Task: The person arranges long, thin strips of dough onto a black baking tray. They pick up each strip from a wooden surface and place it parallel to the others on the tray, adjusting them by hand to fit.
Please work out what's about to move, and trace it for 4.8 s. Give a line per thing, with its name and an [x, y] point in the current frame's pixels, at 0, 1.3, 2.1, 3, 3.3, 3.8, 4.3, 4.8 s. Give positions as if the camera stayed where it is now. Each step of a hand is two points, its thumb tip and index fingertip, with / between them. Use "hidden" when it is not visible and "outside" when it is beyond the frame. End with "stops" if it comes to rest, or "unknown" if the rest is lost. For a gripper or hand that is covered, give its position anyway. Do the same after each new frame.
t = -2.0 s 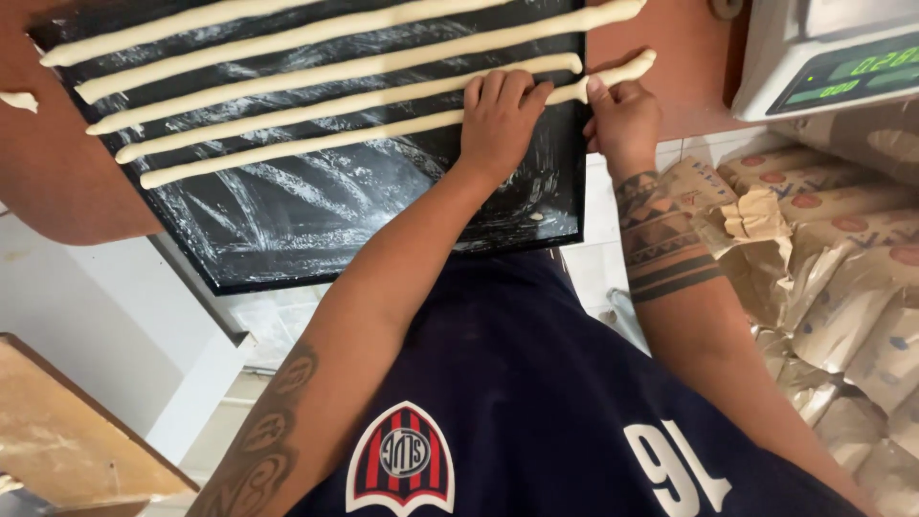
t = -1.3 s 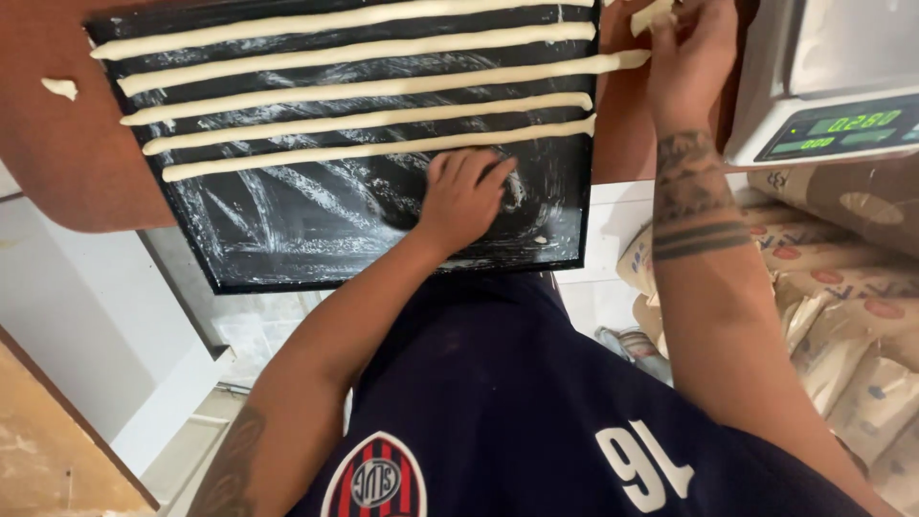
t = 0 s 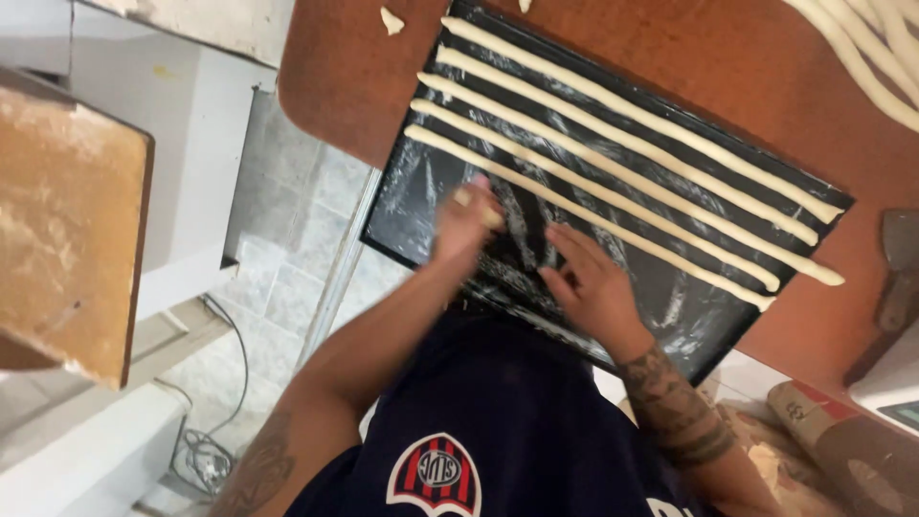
long dough strip: hidden [583, 16] [656, 245] [570, 241] [563, 237] [557, 237] [548, 235] [559, 242]
short dough offcut: [485, 215] [350, 9] [350, 9] hidden hidden hidden hidden hidden
left hand: [480, 180]/[495, 204] outside [467, 175]/[467, 162] [389, 176]/[396, 164] [396, 169]/[399, 157] [388, 166]/[388, 156] [390, 165]/[397, 150] [390, 170]/[398, 150]
right hand: [543, 270]/[547, 234] [837, 95]/[856, 104] unknown

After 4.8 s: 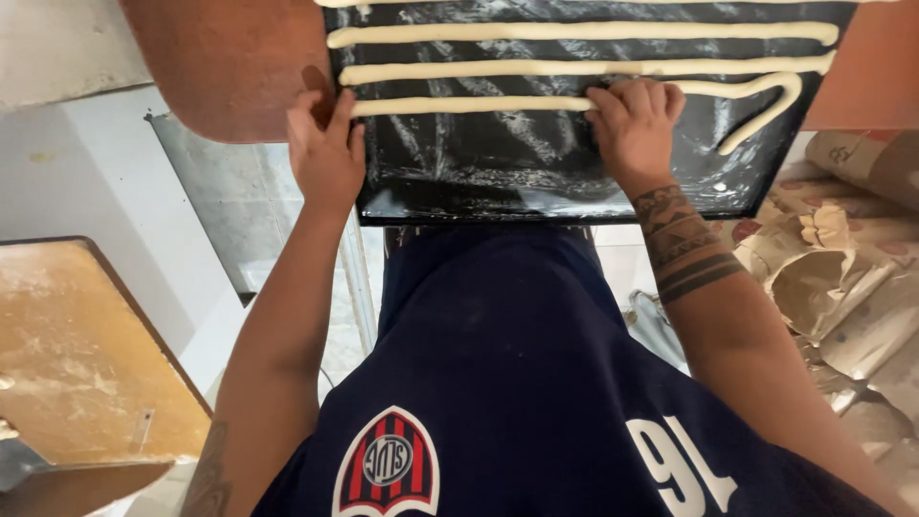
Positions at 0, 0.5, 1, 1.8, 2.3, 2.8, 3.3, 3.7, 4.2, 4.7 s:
long dough strip: [589, 103] [622, 106] [647, 98] [661, 97] [629, 104] [637, 101] [653, 97] [662, 98] [647, 102] [636, 103]
left hand: [355, 124]/[351, 95] [599, 124]/[610, 99] [636, 109]/[649, 95] [637, 112]/[670, 87] [712, 92]/[733, 84] [728, 98]/[745, 92] [635, 110]/[659, 85] [650, 99]/[671, 85] [686, 98]/[708, 85] [686, 148]/[710, 102]
right hand: [591, 105]/[593, 92] [781, 103]/[812, 84] [787, 117]/[812, 111] [808, 113]/[808, 100] [854, 109]/[856, 87] [869, 103]/[862, 91] [751, 111]/[762, 88] [762, 95]/[757, 88] [752, 100]/[757, 86] [699, 146]/[723, 99]

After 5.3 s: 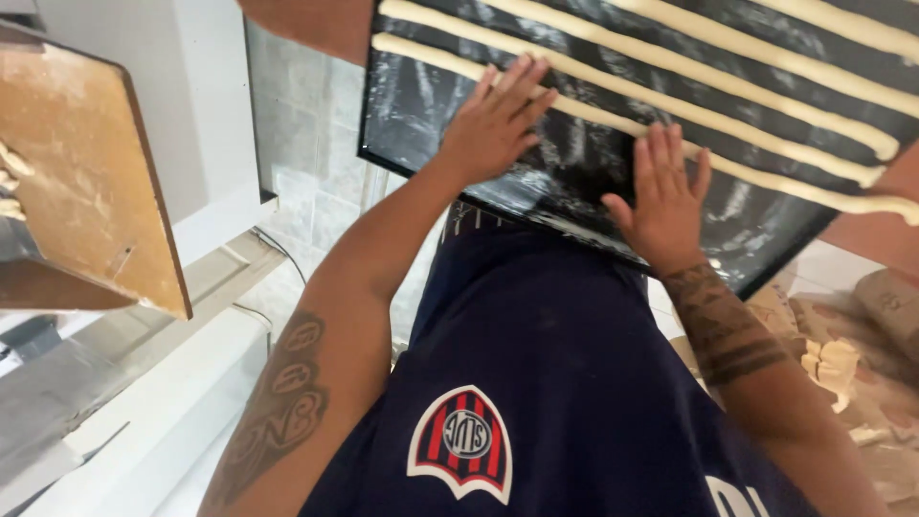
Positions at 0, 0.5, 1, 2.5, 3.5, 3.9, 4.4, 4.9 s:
long dough strip: [617, 122] [575, 110] [577, 106] [645, 128] [687, 139] [688, 141] [671, 132] [659, 132]
left hand: [540, 137]/[559, 89] [440, 82]/[432, 26] [360, 34]/[363, 16] [688, 158]/[715, 145] [821, 185]/[850, 184] [838, 187]/[853, 186] [823, 182]/[850, 184] [817, 181]/[843, 184]
right hand: [604, 195]/[638, 141] [551, 177]/[597, 133] [524, 179]/[553, 146] [901, 226]/outside [876, 229]/[909, 212] [880, 214]/[895, 207] [842, 193]/[873, 217] outside

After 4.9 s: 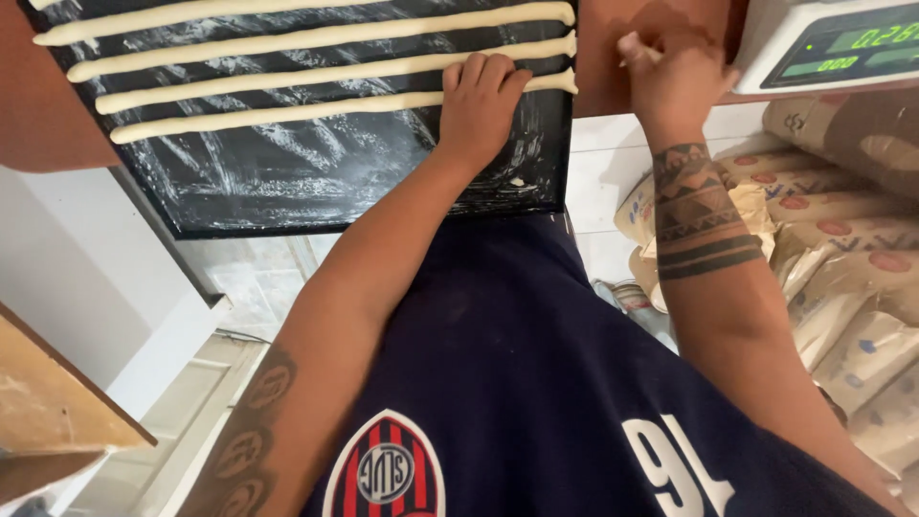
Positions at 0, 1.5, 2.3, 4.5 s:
short dough offcut: [632, 47] [664, 31] stops
left hand: [510, 76]/[526, 68] [517, 144]/[539, 98] [389, 141]/[366, 86] [19, 118]/[10, 119]
right hand: [624, 40]/[641, 44] [523, 120]/[553, 68] [432, 135]/[456, 83] [599, 11]/[582, 4]

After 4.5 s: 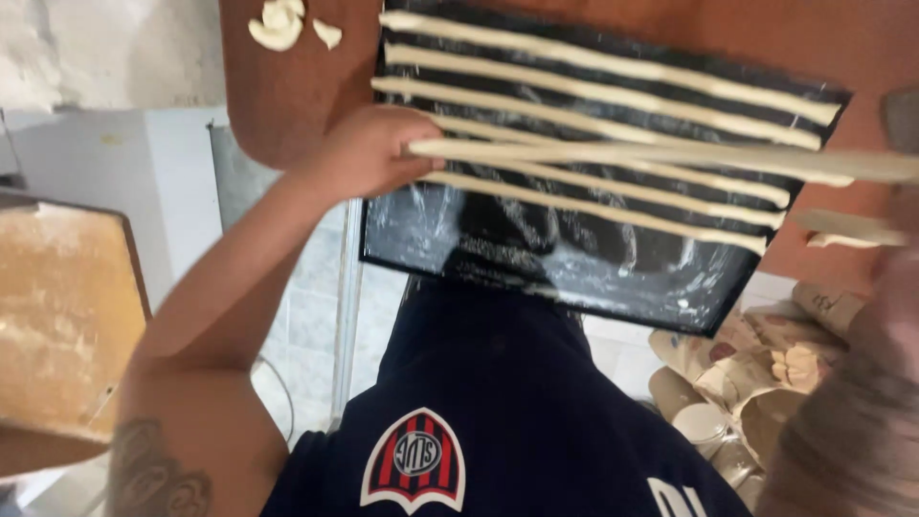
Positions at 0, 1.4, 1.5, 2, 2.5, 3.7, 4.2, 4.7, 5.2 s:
long dough strip: [668, 155] [546, 243] [545, 242] [547, 241] [545, 237] [558, 236] [562, 237] [571, 238] [587, 240]
left hand: [439, 166]/[435, 165] [372, 204]/[373, 193] [370, 200]/[368, 191] [370, 199]/[370, 185] [363, 199]/[367, 190] [619, 261]/[633, 244] [624, 248]/[636, 243] [653, 253]/[671, 249] [692, 256]/[693, 254]
right hand: outside/[900, 229] [473, 219]/[470, 207] [473, 217]/[469, 206] [490, 224]/[491, 208] [528, 237]/[530, 225] [694, 297]/[711, 269] [707, 276]/[727, 272] [739, 283]/[754, 269] [762, 289]/[781, 279]

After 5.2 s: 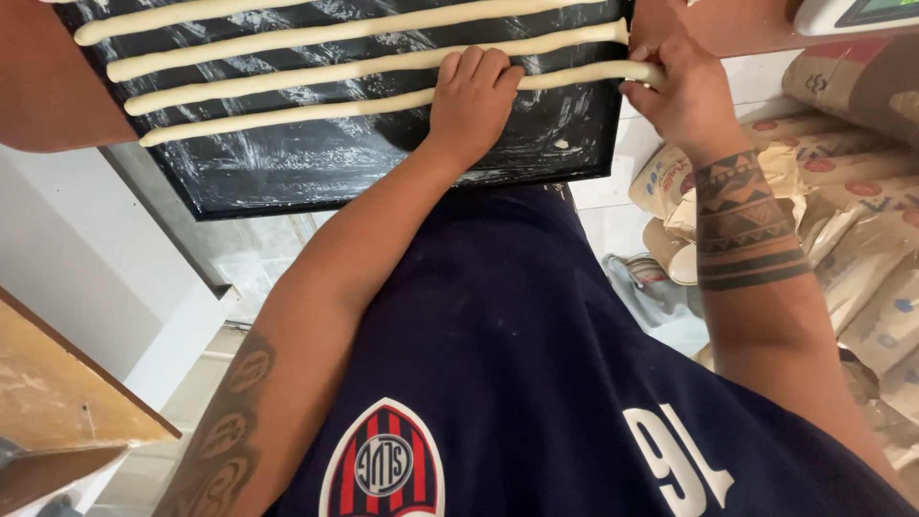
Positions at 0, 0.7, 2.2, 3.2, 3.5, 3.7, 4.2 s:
short dough offcut: hidden [648, 65] [705, 6] stops
left hand: [516, 74]/[517, 71] [523, 75]/[532, 72] [526, 77]/[532, 75] [527, 138]/[553, 91] [453, 142]/[447, 86] [474, 150]/[480, 98] [434, 151]/[428, 99]
right hand: [629, 86]/[642, 64] [614, 63]/[644, 71] [607, 74]/[619, 54] [583, 92]/[617, 42] [504, 111]/[509, 73] [474, 140]/[491, 74] [438, 156]/[454, 93]

